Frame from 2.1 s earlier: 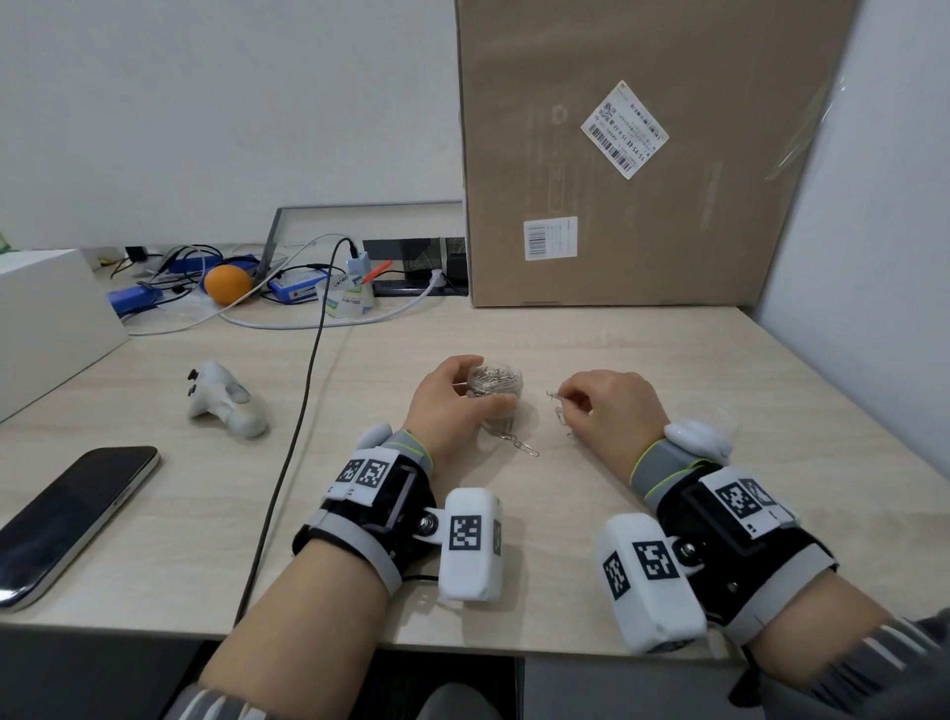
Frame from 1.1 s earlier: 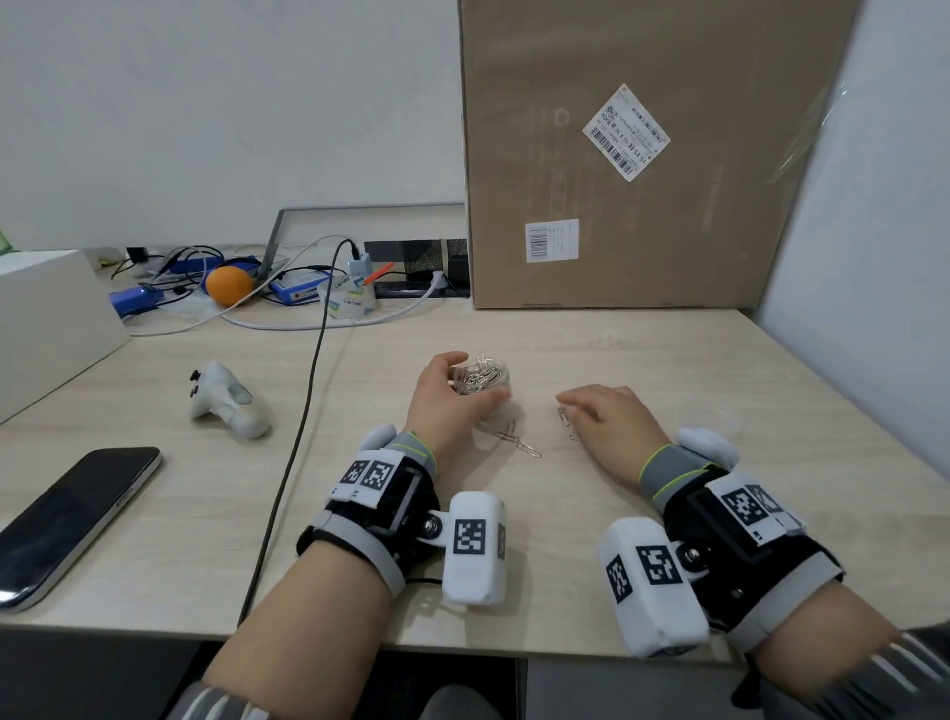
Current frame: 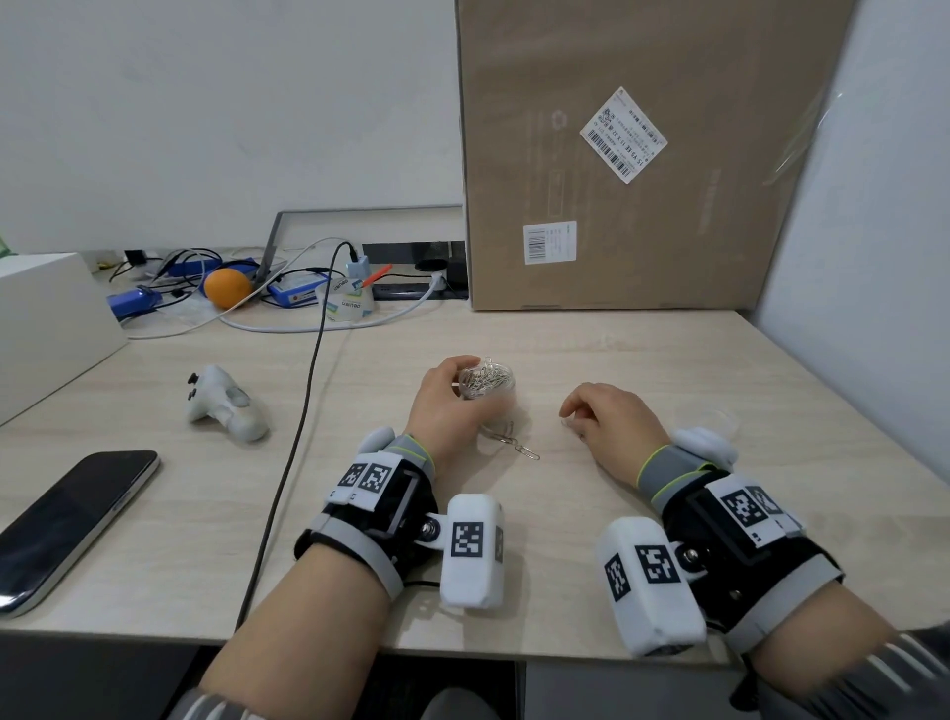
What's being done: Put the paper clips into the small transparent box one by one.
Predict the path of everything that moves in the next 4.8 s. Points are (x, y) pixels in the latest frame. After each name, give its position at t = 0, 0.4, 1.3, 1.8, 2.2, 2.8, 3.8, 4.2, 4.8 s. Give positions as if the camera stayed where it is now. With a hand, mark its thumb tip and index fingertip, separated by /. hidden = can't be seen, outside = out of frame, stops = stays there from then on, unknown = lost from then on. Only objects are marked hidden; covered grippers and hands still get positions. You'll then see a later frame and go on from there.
small round transparent box: (487, 387) (489, 389) (488, 389) (488, 388) (490, 388) (492, 390) (526, 414) (469, 380) (475, 379)
silver paper clip: (567, 423) (587, 438) (583, 423) (589, 434) (593, 434) (586, 429) (527, 389) hidden hidden
left hand: (512, 398)/(484, 360) (514, 399)/(484, 361) (513, 399)/(482, 362) (512, 399)/(484, 360) (514, 400)/(484, 361) (515, 400)/(487, 363) (551, 435)/(541, 387) (497, 385)/(466, 351) (501, 385)/(470, 350)
right hand: (571, 418)/(562, 416) (587, 433)/(586, 424) (590, 421)/(587, 425) (593, 434)/(596, 425) (602, 432)/(600, 436) (595, 424)/(603, 436) (535, 386)/(527, 384) (513, 450)/(519, 426) (512, 445)/(514, 437)

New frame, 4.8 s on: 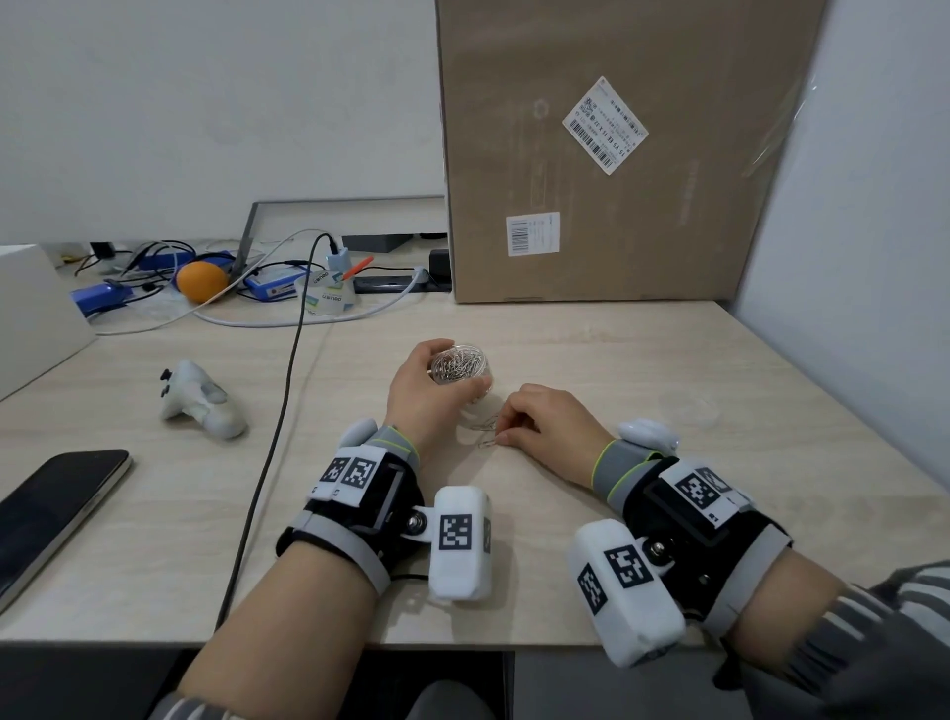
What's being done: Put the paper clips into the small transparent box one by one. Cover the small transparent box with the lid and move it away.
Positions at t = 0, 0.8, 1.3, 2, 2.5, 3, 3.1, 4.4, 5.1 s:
small round transparent box: (460, 371) (461, 369) (457, 372) (457, 373) (460, 375) (458, 375) (458, 375) (506, 407) (487, 387)
silver paper clip: (494, 438) (482, 434) (497, 421) (517, 404) (525, 417) (525, 411) (511, 419) hidden hidden
silver paper clip: (501, 426) (501, 426) (501, 426) (501, 426) (501, 426) (501, 426) (501, 426) (504, 390) hidden
left hand: (486, 376)/(454, 342) (484, 375)/(452, 341) (490, 379)/(455, 344) (484, 380)/(451, 346) (491, 378)/(456, 347) (485, 379)/(454, 346) (484, 378)/(453, 345) (528, 428)/(521, 381) (505, 397)/(488, 352)
right hand: (498, 437)/(499, 429) (487, 426)/(489, 419) (511, 419)/(499, 418) (523, 404)/(519, 405) (529, 418)/(528, 413) (531, 409)/(529, 409) (518, 418)/(508, 411) (502, 384)/(499, 381) (629, 401)/(642, 387)

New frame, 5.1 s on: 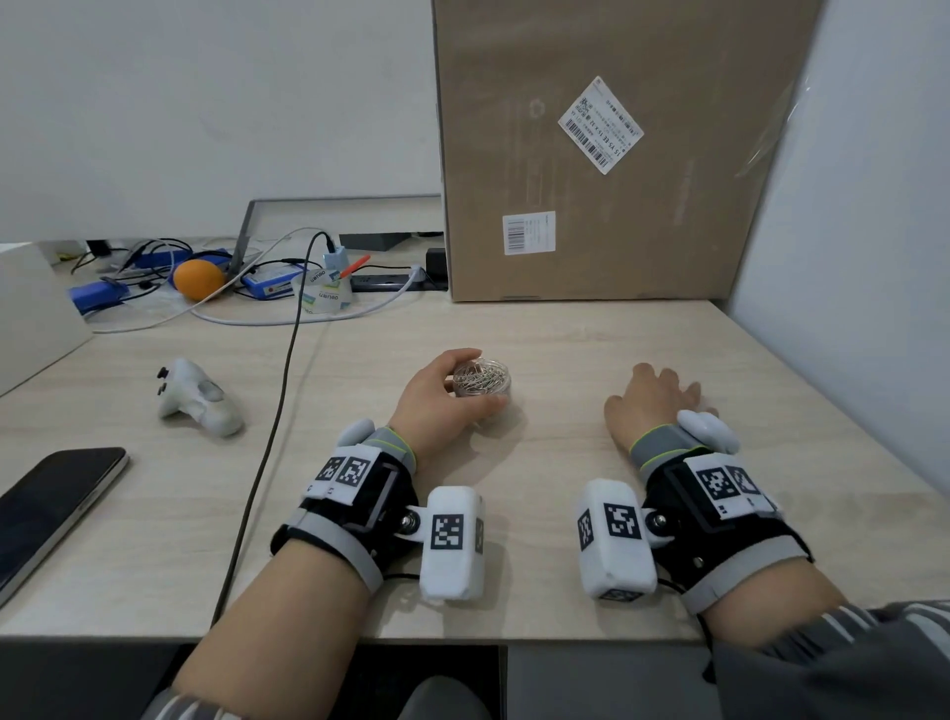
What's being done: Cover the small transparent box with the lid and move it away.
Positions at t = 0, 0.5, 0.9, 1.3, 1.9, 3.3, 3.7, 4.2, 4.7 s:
small round transparent box: (482, 386) (490, 393) (510, 404) (505, 392) stops
round translucent lid: hidden hidden (566, 350) (512, 361) (508, 378) (514, 384) (513, 383) (513, 379) (508, 376)
left hand: (499, 396)/(483, 351) (515, 408)/(498, 361) (529, 422)/(520, 372) (530, 408)/(519, 370) (520, 417)/(513, 376) (523, 417)/(515, 374) (518, 419)/(508, 367) (526, 422)/(508, 361) (515, 421)/(502, 352)
right hand: (623, 399)/(636, 386) (578, 366)/(607, 370) (534, 347)/(574, 335) (515, 365)/(523, 348) (499, 390)/(503, 357) (495, 390)/(518, 356) (496, 392)/(520, 351) (497, 388)/(519, 348) (491, 382)/(514, 350)

